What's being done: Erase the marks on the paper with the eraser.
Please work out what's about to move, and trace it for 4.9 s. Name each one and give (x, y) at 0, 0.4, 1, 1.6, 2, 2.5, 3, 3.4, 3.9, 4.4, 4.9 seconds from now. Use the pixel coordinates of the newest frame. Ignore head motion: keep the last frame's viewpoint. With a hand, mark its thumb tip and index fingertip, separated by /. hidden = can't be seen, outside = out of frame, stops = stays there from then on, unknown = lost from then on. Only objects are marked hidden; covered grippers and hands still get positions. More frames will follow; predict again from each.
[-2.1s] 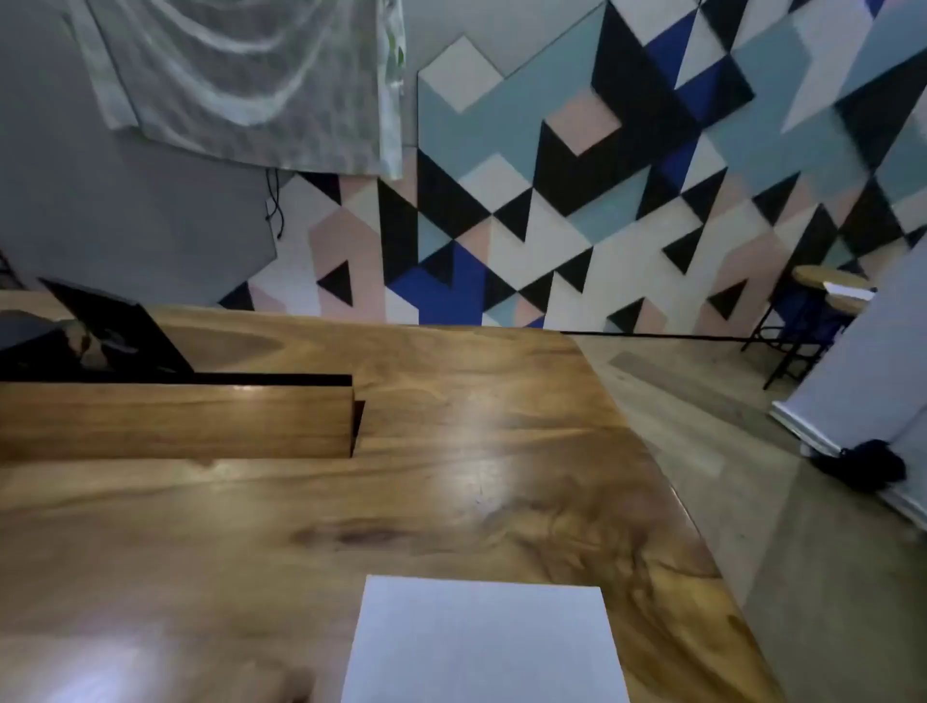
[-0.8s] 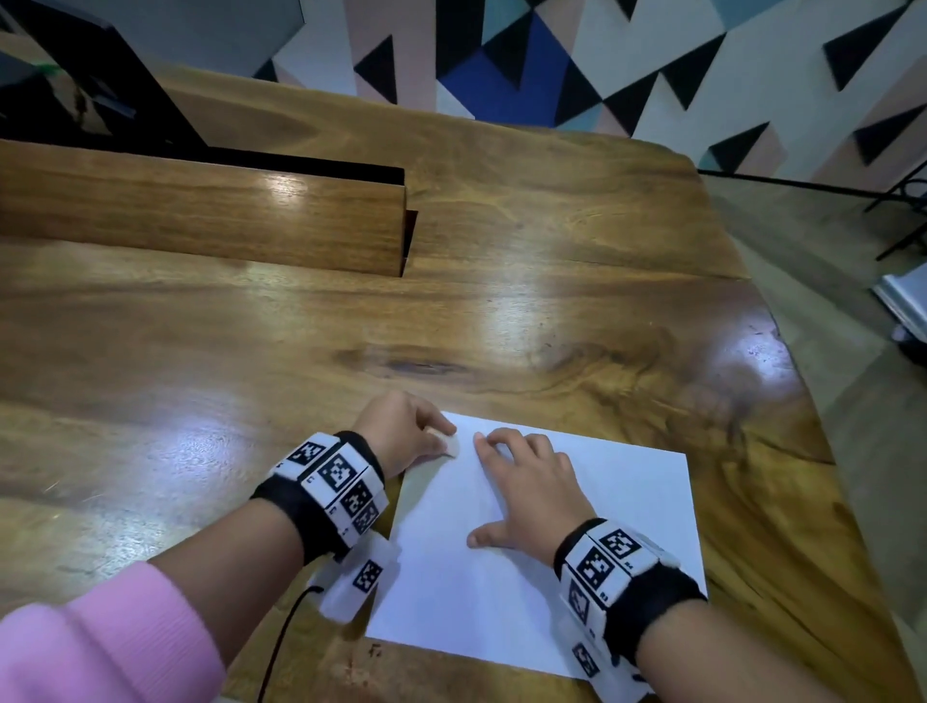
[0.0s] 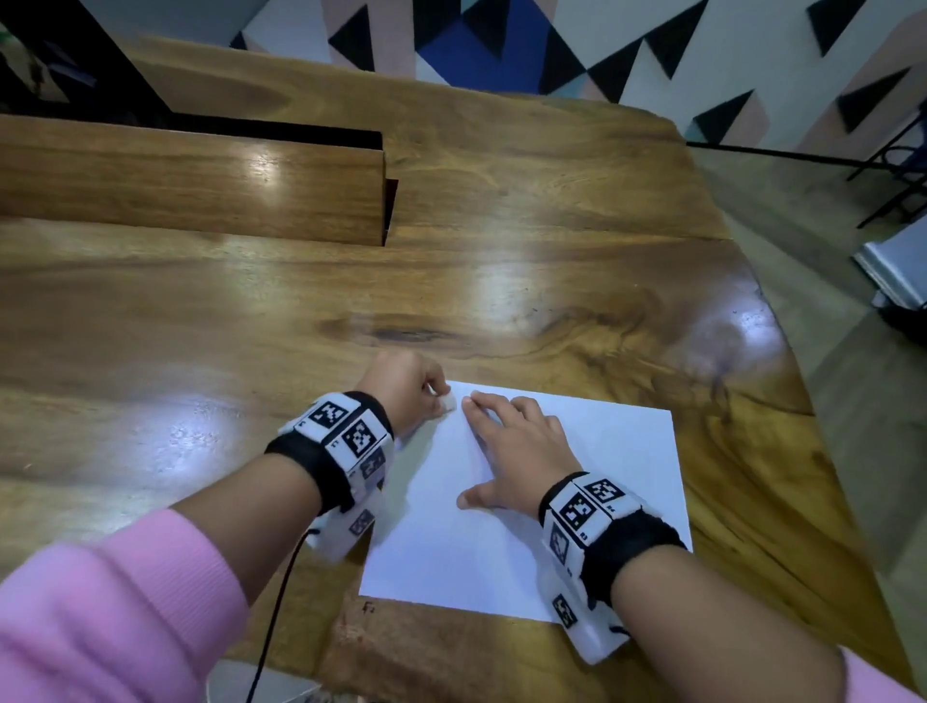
small white eraser: (446, 401) (436, 409) (422, 451) (430, 405) (418, 428) (427, 468) (420, 460) (432, 472) (453, 421) (456, 428) (450, 483)
left hand: (449, 403)/(446, 390) (433, 415)/(435, 401) (420, 449)/(422, 444) (430, 407)/(426, 401) (418, 428)/(418, 420) (423, 466)/(427, 461) (424, 458)/(416, 458) (438, 472)/(432, 466) (454, 427)/(452, 422) (451, 429)/(457, 428) (450, 486)/(448, 480)
right hand: (451, 497)/(462, 390) (452, 503)/(459, 394) (453, 507)/(451, 393) (451, 505)/(451, 391) (461, 509)/(471, 393) (455, 515)/(460, 397) (454, 513)/(461, 398) (456, 514)/(471, 394) (455, 514)/(471, 395) (455, 513)/(472, 395) (463, 526)/(479, 394)

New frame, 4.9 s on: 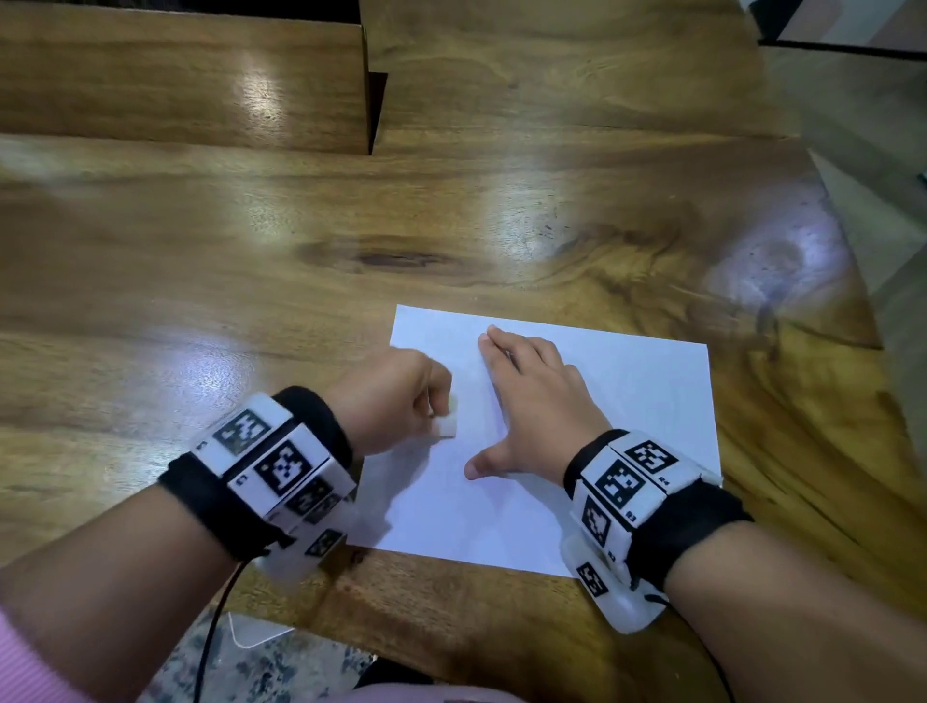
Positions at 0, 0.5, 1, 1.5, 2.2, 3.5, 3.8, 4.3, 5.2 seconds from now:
small white eraser: (445, 426) (449, 412) (442, 377) (410, 452) (426, 410) (451, 404) (438, 477) (415, 452) (431, 448)
left hand: (445, 429)/(442, 423) (447, 408)/(450, 405) (440, 376)/(440, 377) (411, 444)/(404, 438) (436, 412)/(424, 411) (449, 401)/(452, 388) (433, 470)/(433, 467) (419, 448)/(400, 456) (440, 450)/(428, 456)
right hand: (460, 472)/(480, 326) (459, 471)/(479, 328) (460, 470)/(480, 329) (460, 470)/(445, 356) (459, 469)/(446, 356) (497, 478)/(465, 352) stops

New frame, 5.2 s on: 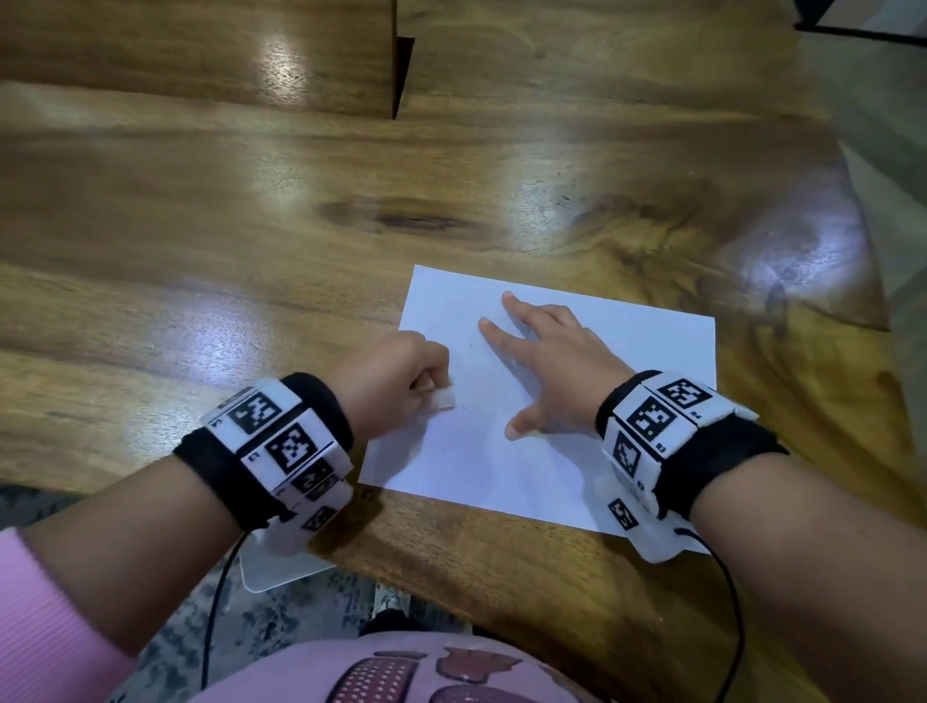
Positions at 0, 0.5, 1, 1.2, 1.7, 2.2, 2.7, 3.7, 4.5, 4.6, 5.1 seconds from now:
small white eraser: (442, 399) (443, 464) (467, 383) (453, 475) (472, 395) (469, 441) (475, 415) (502, 309) (481, 348) (471, 395) (500, 382)
left hand: (450, 401)/(439, 405) (437, 452)/(444, 450) (476, 382)/(465, 376) (443, 462)/(453, 462) (472, 396)/(472, 395) (467, 430)/(466, 437) (471, 406)/(473, 409) (494, 311)/(499, 311) (471, 341)/(475, 343) (452, 387)/(465, 390) (495, 373)/(497, 372)
right hand: (502, 431)/(479, 313) (503, 431)/(480, 313) (502, 432)/(478, 315) (503, 432)/(478, 314) (500, 433)/(478, 315) (502, 432)/(479, 314) (524, 418)/(517, 302) (529, 425)/(524, 303) stops

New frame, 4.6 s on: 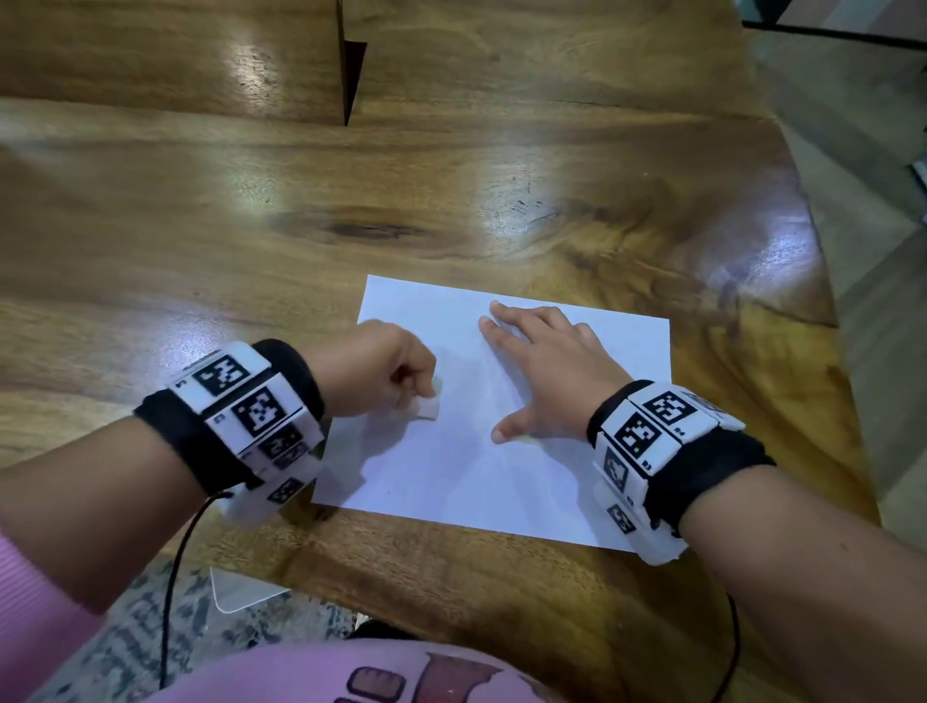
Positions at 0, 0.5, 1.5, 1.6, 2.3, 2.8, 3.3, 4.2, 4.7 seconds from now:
small white eraser: (426, 407) (456, 393) (445, 437) (438, 461) (435, 486) (438, 440) (446, 495) (475, 319) (479, 340)
left hand: (407, 400)/(419, 402) (450, 383)/(453, 383) (451, 431)/(437, 430) (438, 447)/(435, 447) (433, 465)/(440, 466) (442, 437)/(430, 438) (448, 480)/(450, 481) (473, 319)/(474, 314) (467, 329)/(478, 329)
right hand: (486, 434)/(479, 310) (486, 435)/(479, 311) (486, 434)/(479, 311) (485, 434)/(480, 311) (485, 433)/(480, 311) (485, 431)/(480, 310) (486, 433)/(479, 311) (497, 434)/(508, 312) (496, 431)/(505, 312)

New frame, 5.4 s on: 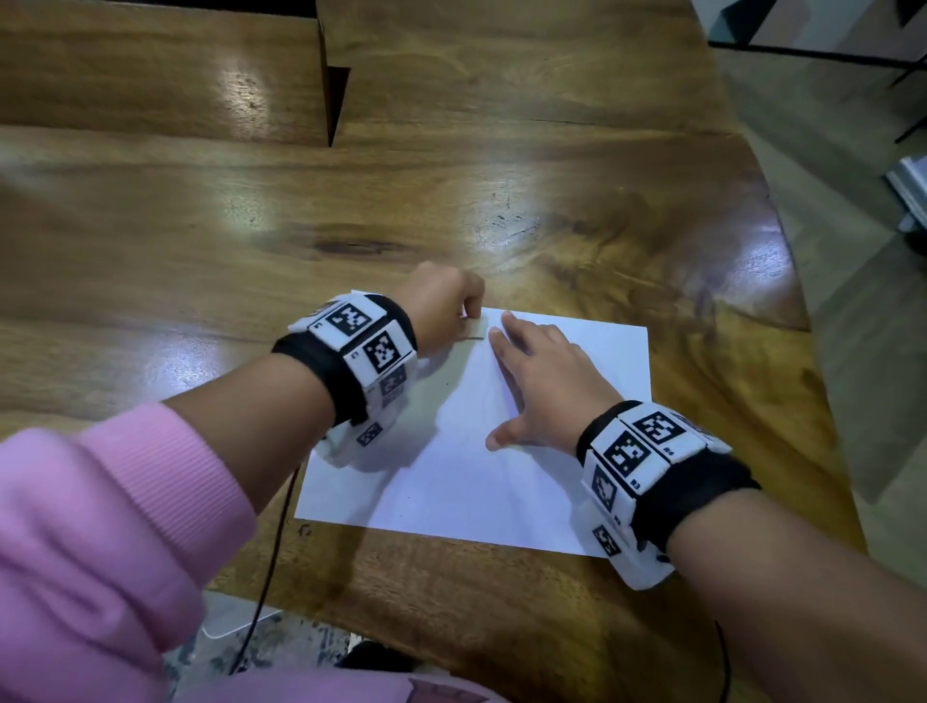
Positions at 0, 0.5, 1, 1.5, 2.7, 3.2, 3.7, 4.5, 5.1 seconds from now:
small white eraser: (474, 328) (471, 373) (468, 378) (453, 444) (468, 469) (475, 489) (447, 474) (484, 378) (496, 343)
left hand: (463, 322)/(472, 319) (460, 361)/(471, 365) (463, 368)/(463, 367) (442, 426)/(453, 429) (469, 464)/(454, 464) (468, 470)/(465, 478) (446, 467)/(430, 478) (484, 374)/(479, 364) (493, 340)/(492, 339)
right hand: (480, 443)/(487, 321) (482, 443)/(493, 320) (492, 445)/(492, 320) (517, 451)/(506, 319) (518, 451)/(508, 318) (518, 452)/(508, 319) (518, 450)/(506, 319) (518, 453)/(524, 319) (518, 452)/(524, 319)

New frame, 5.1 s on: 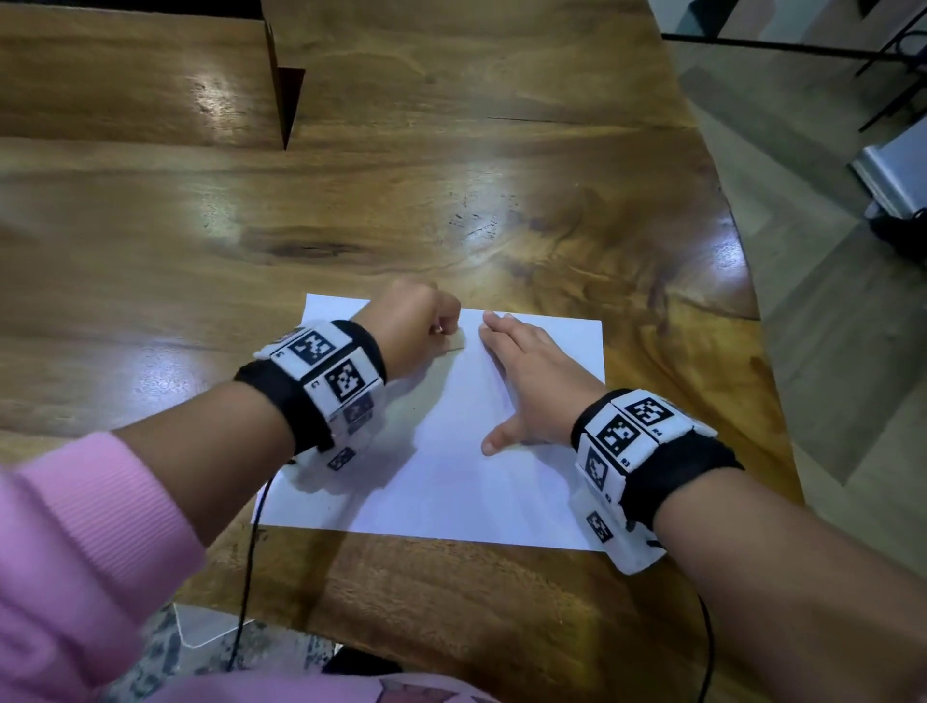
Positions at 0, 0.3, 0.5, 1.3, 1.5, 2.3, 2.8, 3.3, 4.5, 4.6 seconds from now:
small white eraser: (452, 341) (447, 344) (446, 444) (450, 405) (448, 393) (461, 428) (434, 497) (440, 423) (471, 334) (475, 336)
left hand: (448, 338)/(448, 337) (441, 347)/(445, 345) (432, 438)/(425, 444) (448, 394)/(439, 396) (442, 385)/(444, 388) (458, 427)/(456, 432) (428, 480)/(426, 490) (440, 418)/(440, 420) (470, 339)/(470, 333) (472, 335)/(470, 332)
right hand: (475, 448)/(479, 317) (474, 448)/(478, 316) (475, 447)/(479, 316) (481, 462)/(481, 317) (480, 461)/(481, 316) (478, 461)/(481, 316) (480, 461)/(482, 315) (479, 460)/(481, 315) (518, 466)/(526, 326) (514, 469)/(526, 328)

